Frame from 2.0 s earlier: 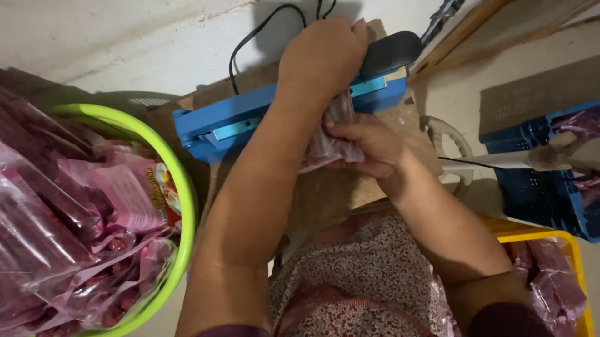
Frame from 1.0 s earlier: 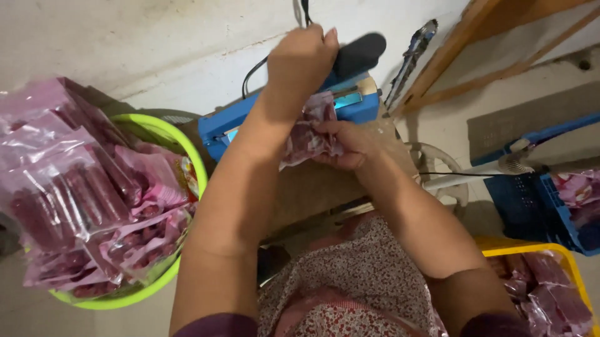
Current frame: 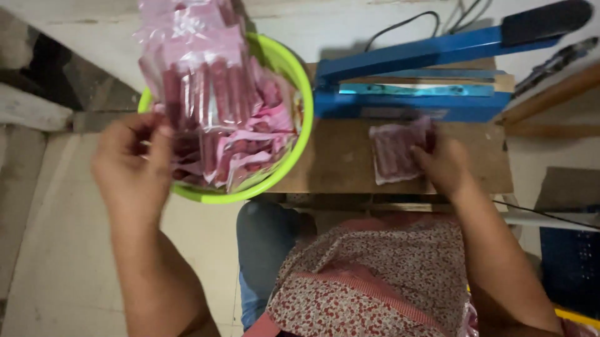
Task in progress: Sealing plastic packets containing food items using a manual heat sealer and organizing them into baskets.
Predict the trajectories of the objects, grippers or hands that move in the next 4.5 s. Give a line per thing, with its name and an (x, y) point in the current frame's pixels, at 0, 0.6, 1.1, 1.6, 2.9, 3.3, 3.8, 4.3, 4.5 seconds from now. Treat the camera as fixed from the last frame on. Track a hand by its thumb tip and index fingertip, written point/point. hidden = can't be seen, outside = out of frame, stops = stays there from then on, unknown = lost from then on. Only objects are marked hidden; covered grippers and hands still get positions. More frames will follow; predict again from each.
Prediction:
pink plastic sausage packet: (255, 167) (255, 167) (260, 160) (258, 158) (376, 156) (370, 160) (363, 157) (374, 169) (386, 170)
left hand: (163, 127)/(158, 116) (250, 164)/(251, 169) (260, 169)/(249, 169) (234, 167)/(232, 178) (357, 137)/(348, 139) (352, 142)/(344, 146) (337, 143)/(330, 145) (354, 157)/(346, 159) (361, 157)/(353, 158)
right hand: (414, 150)/(430, 124) (296, 172)/(297, 145) (298, 162)/(301, 140) (282, 176)/(292, 127) (401, 148)/(403, 133) (387, 155)/(388, 149) (382, 158)/(393, 158) (394, 163)/(401, 157) (407, 165)/(417, 120)

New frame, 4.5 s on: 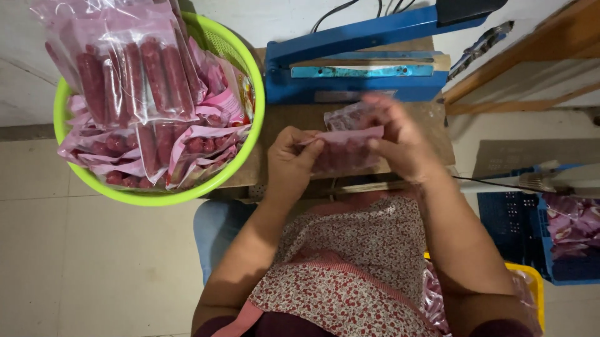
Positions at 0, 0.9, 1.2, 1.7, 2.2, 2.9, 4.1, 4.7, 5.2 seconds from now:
blue heat sealer lever arm: (384, 28) (384, 28) (384, 28) (384, 28) (366, 55) (368, 51) (393, 26) stops
pink plastic sausage packet: (345, 151) (370, 131) (368, 96) (365, 85) (370, 93) (371, 92) (370, 85) (363, 123) (372, 125)
pink plastic sausage packet: (128, 71) (128, 71) (128, 71) (128, 71) (128, 71) (128, 71) (128, 71) (128, 71) (150, 70)
left hand: (320, 141)/(312, 142) (340, 100)/(339, 104) (329, 81)/(325, 80) outside (397, 20)/(378, 37) (395, 18)/(380, 39) outside (170, 144)/(146, 126) (125, 64)/(109, 72)
right hand: (365, 144)/(370, 99) (371, 141)/(375, 134) (372, 103)/(372, 100) (375, 91)/(364, 89) (383, 91)/(361, 93) (376, 92)/(367, 91) (376, 91)/(375, 86) (361, 119)/(370, 93) (186, 52)/(202, 66)

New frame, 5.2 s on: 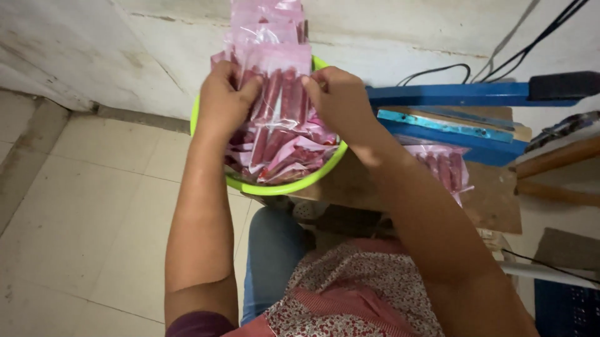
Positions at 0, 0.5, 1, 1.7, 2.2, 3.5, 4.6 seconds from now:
blue heat sealer lever arm: (478, 95) (478, 95) (478, 95) (478, 95) (478, 95) (451, 107) (443, 111)
pink plastic sausage packet: (274, 89) (316, 90) (422, 143) (469, 162) (474, 201) (455, 131) (462, 134)
left hand: (258, 81)/(245, 84) (307, 81)/(286, 84) (391, 124)/(388, 117) (422, 160)/(426, 142) (427, 179)/(429, 178) (488, 69)/(458, 78) (463, 79)/(455, 82)
right hand: (304, 81)/(310, 94) (328, 120)/(314, 102) (448, 133)/(438, 131) (493, 151)/(468, 145) (431, 240)/(424, 193) (437, 148)/(429, 146) (437, 148)/(432, 145)

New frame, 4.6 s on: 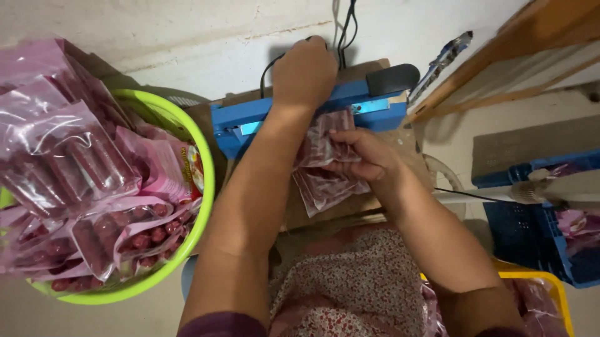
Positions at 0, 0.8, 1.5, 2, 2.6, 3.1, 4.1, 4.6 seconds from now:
blue heat sealer lever arm: (315, 98) (330, 83) (330, 83) (330, 83) (330, 83) (330, 83) (332, 84) (324, 97)
pink plastic sausage packet: (325, 139) (325, 134) (296, 179) (316, 188) stops
pink plastic sausage packet: (64, 161) (64, 161) (64, 161) (79, 163) (254, 191) (331, 189) (323, 136) (330, 141)
left hand: (323, 54)/(319, 58) outside/(296, 11) (17, 181)/outside (72, 166)/(49, 163) (235, 206)/(208, 181) (295, 157)/(301, 163) (352, 31)/(331, 47) (344, 61)/(332, 68)
right hand: (330, 136)/(326, 132) (335, 134)/(330, 127) (312, 156)/(319, 127) (252, 194)/(243, 167) (281, 193)/(289, 195) (328, 181)/(344, 190) (334, 122)/(328, 125) (338, 134)/(328, 140)

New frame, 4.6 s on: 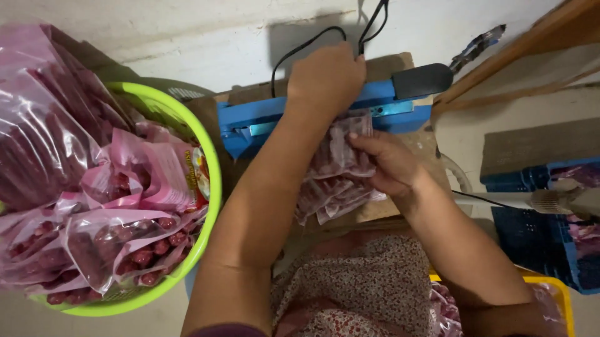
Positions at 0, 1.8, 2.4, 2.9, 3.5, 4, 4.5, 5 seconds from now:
blue heat sealer lever arm: (336, 97) (356, 85) (356, 85) (356, 85) (356, 85) (356, 85) (356, 85) (338, 100)
pink plastic sausage packet: (339, 145) (302, 159) (290, 197) stops
pink plastic sausage packet: (39, 140) (39, 140) (40, 143) (231, 207) (348, 213) (335, 137) (334, 138) (339, 147)
right hand: (349, 138)/(337, 144) (314, 161)/(314, 153) (271, 192)/(272, 151) (255, 210)/(241, 187) (335, 235)/(338, 204) (338, 131)/(340, 142) (343, 136)/(335, 133) (348, 141)/(337, 153)

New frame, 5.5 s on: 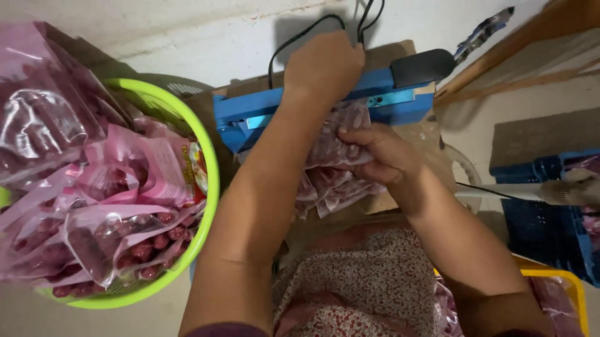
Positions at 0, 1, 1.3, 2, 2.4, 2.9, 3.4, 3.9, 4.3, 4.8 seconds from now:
blue heat sealer lever arm: (334, 90) (351, 73) (351, 73) (351, 73) (351, 73) (351, 73) (351, 73) (351, 73) (339, 88) (335, 90)
pink plastic sausage packet: (337, 136) (332, 124) (333, 124) (297, 189) stops
pink plastic sausage packet: (39, 105) (39, 105) (39, 105) (37, 102) (157, 147) (330, 178) (332, 124) (330, 126) (339, 136) (339, 138)
left hand: (357, 45)/(343, 59) (316, 7)/(296, 27) unknown
right hand: (338, 133)/(330, 131) (328, 125)/(326, 121) (350, 154)/(335, 136) (298, 174)/(304, 128) (248, 209)/(248, 135) (338, 192)/(338, 178) (343, 126)/(344, 124) (339, 122)/(332, 121) (345, 123)/(337, 124) (346, 129)/(332, 128)

